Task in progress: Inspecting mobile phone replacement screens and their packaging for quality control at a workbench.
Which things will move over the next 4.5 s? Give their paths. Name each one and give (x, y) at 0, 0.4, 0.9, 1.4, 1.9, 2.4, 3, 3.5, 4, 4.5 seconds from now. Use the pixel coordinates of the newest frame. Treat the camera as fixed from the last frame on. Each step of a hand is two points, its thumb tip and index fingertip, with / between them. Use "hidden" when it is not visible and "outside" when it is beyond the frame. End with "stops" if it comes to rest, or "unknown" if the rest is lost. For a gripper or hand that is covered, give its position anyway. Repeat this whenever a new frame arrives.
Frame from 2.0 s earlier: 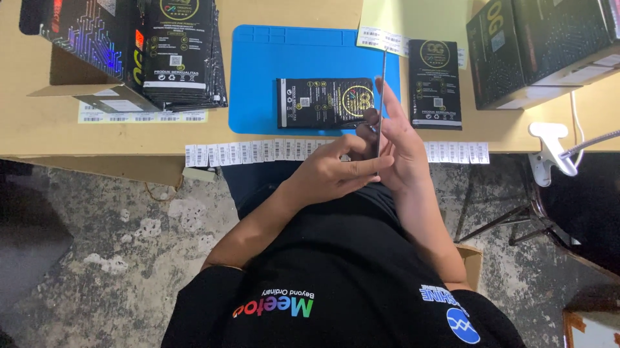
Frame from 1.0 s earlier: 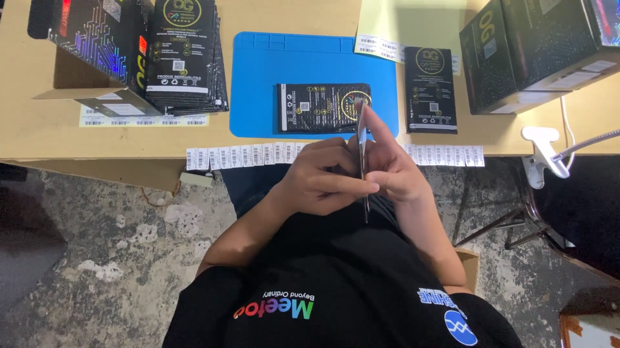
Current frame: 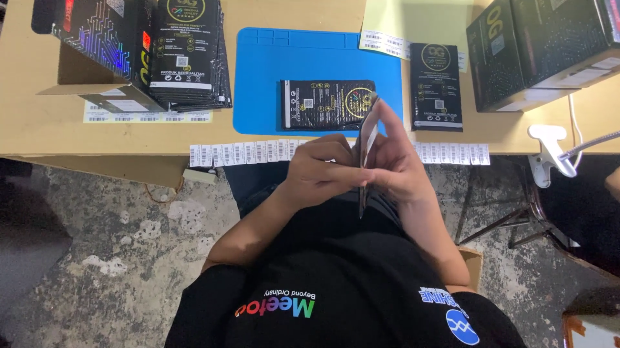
phone replacement screen with orange flex cable: (367, 155) (391, 126) (391, 117) (385, 109) (393, 107) (352, 71) (385, 103) (387, 92) (382, 85) (385, 80)
clear protective film with gold logo: hidden hidden hidden (385, 109) (389, 112) (340, 135) (389, 158) (384, 151) (363, 143) (367, 139)
left hand: (368, 179)/(372, 177) (352, 191)/(369, 182) (336, 144)/(345, 139) (339, 146)/(343, 138) (363, 158)/(365, 141) (328, 129)/(329, 120) (330, 146)/(337, 117) (329, 137)/(323, 73) (313, 109)/(293, 57) (315, 105)/(306, 70)
right hand: (365, 175)/(378, 99) (385, 138)/(395, 105) (450, 117)/(408, 79) (440, 99)/(441, 85) (401, 106)/(397, 108) (363, 172)/(364, 172) (455, 158)/(456, 158) (444, 154)/(448, 154) (432, 155)/(426, 154) (437, 152)/(431, 152)

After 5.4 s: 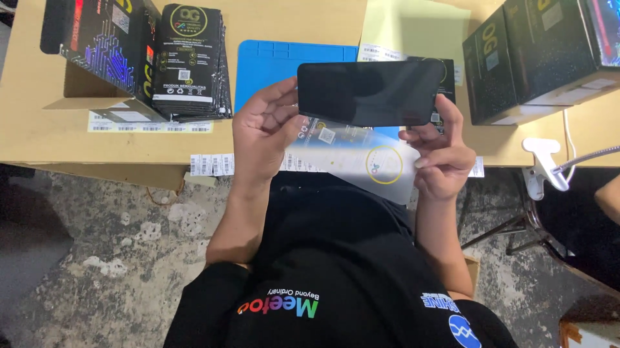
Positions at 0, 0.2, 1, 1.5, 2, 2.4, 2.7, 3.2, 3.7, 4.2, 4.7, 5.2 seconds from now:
phone replacement screen with orange flex cable: (370, 93) (369, 95) (354, 113) (349, 129) (351, 137) (350, 141) (348, 146) (356, 150) stops
clear protective film with gold logo: (356, 152) (356, 154) (354, 114) (349, 129) (351, 137) (350, 141) (348, 146) (356, 148) (360, 144) (359, 142) (362, 146) (358, 143)
left hand: (305, 119)/(292, 82) (305, 120)/(293, 83) (302, 135)/(309, 90) (295, 146)/(320, 101) (296, 140)/(323, 107) (298, 127)/(319, 109) (298, 125)/(320, 113) (309, 138)/(325, 125) (310, 142)/(322, 129) stops
right hand: (416, 167)/(419, 168) (419, 172)/(420, 169) (430, 134)/(431, 120) (408, 140)/(409, 144) (411, 158)/(415, 147) (408, 161)/(411, 158) (401, 166)/(404, 164) (414, 142)/(414, 142) (422, 135)/(423, 132) (418, 135)/(418, 132) (421, 136)/(422, 132) (418, 134)/(415, 128)

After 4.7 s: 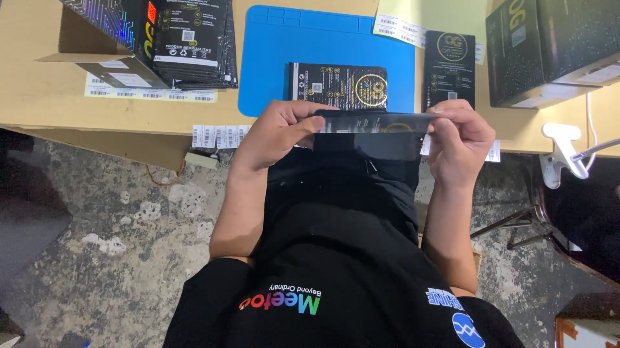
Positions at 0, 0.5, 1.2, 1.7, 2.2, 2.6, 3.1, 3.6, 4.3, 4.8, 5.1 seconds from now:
phone replacement screen with orange flex cable: (371, 134) (367, 133) (368, 138) (354, 98) (389, 88) (386, 95) (395, 92) (403, 105) (402, 109) (406, 88) (402, 83)
clear protective film with gold logo: (373, 124) (368, 120) (379, 138) (356, 98) (391, 87) (389, 94) (397, 92) (403, 103) (402, 107) (406, 88) (402, 83)
left hand: (318, 119)/(329, 111) (320, 117)/(332, 107) (330, 130)/(345, 119) (304, 101)/(313, 86) (350, 125)/(348, 103) (348, 131)/(343, 110) (348, 129)/(342, 108) (356, 138)/(355, 118) (351, 135)/(351, 119) (359, 131)/(356, 113) (357, 126)/(352, 102)
right hand: (436, 116)/(437, 111) (432, 114)/(430, 107) (449, 135)/(452, 141) (452, 119)/(453, 126) (348, 186)/(348, 118) (416, 143)/(427, 86) (418, 134)/(410, 105) (402, 125)/(398, 119) (377, 150)/(401, 121) (379, 128)/(381, 114) (384, 126)/(377, 116)

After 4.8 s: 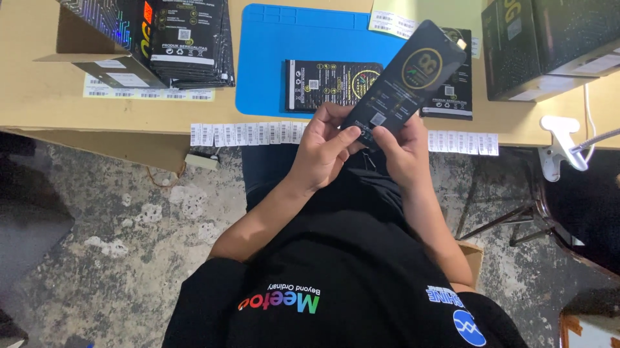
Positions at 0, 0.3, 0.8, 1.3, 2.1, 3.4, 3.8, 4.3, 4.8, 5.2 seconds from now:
phone replacement screen with orange flex cable: (404, 85) (400, 80) (407, 84) (408, 86) (410, 83) (397, 92) (400, 101) (402, 99) stops
clear protective film with gold logo: (404, 85) (400, 80) (407, 84) (408, 86) (410, 83) (397, 92) (400, 101) (402, 99) stops
left hand: (358, 129)/(354, 111) (356, 124)/(350, 100) (370, 127)/(361, 102) (343, 111)/(359, 104) (339, 106)/(363, 91) (369, 136)/(371, 122) (369, 138)/(372, 130) (371, 139)/(375, 128) (370, 137)/(374, 127) (370, 136)/(374, 121)
right hand: (377, 126)/(380, 111) (383, 123)/(376, 114) (384, 131)/(376, 118) (382, 133)/(375, 120) (387, 130)/(379, 119) (392, 110)/(390, 103) (410, 97)/(391, 101) (400, 106)/(401, 94) (468, 92)/(404, 73) (417, 99)/(404, 90)

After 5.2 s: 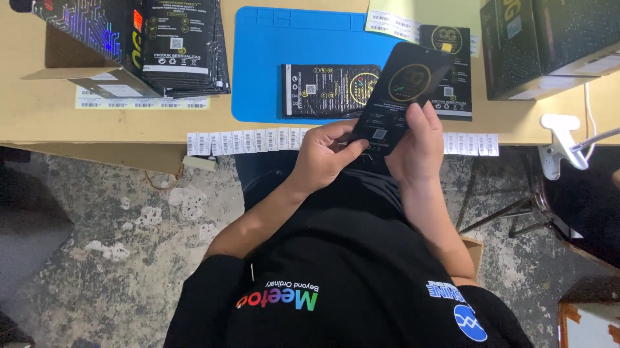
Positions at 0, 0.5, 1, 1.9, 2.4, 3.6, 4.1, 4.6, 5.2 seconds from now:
phone replacement screen with orange flex cable: (402, 100) (403, 104) (407, 106) (410, 110) (418, 122) (389, 91) stops
clear protective film with gold logo: (402, 100) (403, 104) (407, 106) (410, 110) (418, 122) (389, 91) stops
left hand: (368, 141)/(372, 126) (371, 143)/(375, 131) (370, 143)/(375, 135) (371, 148)/(377, 140) (376, 158)/(383, 137) (362, 138)/(365, 119) stops
right hand: (416, 103)/(402, 94) (414, 107)/(406, 92) (462, 91)/(420, 84) (460, 94)/(435, 75) (462, 100)/(452, 73) (401, 104)/(383, 100) (397, 108)/(383, 101) (424, 105)/(389, 99) (428, 106)/(390, 98)

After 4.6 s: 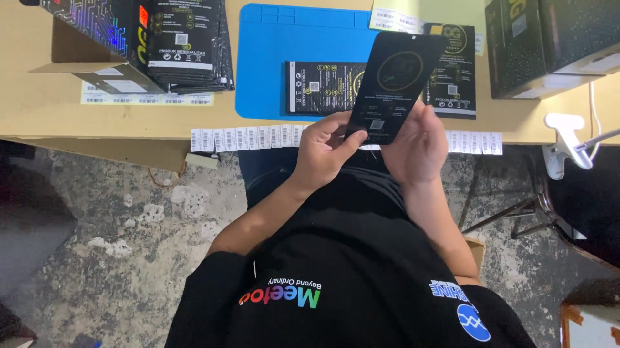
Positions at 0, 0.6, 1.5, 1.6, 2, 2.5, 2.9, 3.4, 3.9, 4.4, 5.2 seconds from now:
phone replacement screen with orange flex cable: (394, 89) (396, 90) (365, 84) (351, 80) (325, 74) (324, 78) (327, 79) (330, 83) (346, 91) (359, 102) (359, 104)
small white barcode sticker: (497, 143) (497, 143) (497, 143) (497, 143) (497, 143) (497, 143) (497, 143) (510, 145) (510, 152) (360, 118) (352, 117)
left hand: (363, 135)/(368, 116) (364, 135)/(368, 119) (351, 124)/(357, 82) (335, 117)/(344, 82) (328, 147)/(316, 82) (321, 160)/(317, 84) (323, 163)/(322, 88) (324, 165)/(325, 88) (338, 168)/(340, 96) (339, 162)/(333, 105) (347, 159)/(346, 108)
right hand: (427, 103)/(392, 96) (431, 104)/(393, 96) (365, 132)/(374, 91) (365, 135)/(370, 93) (360, 168)/(345, 160) (458, 143)/(441, 127) (515, 139)/(512, 154) (501, 149)/(497, 162) (498, 169)/(495, 164) (347, 115)/(375, 112) (339, 110)/(373, 111)

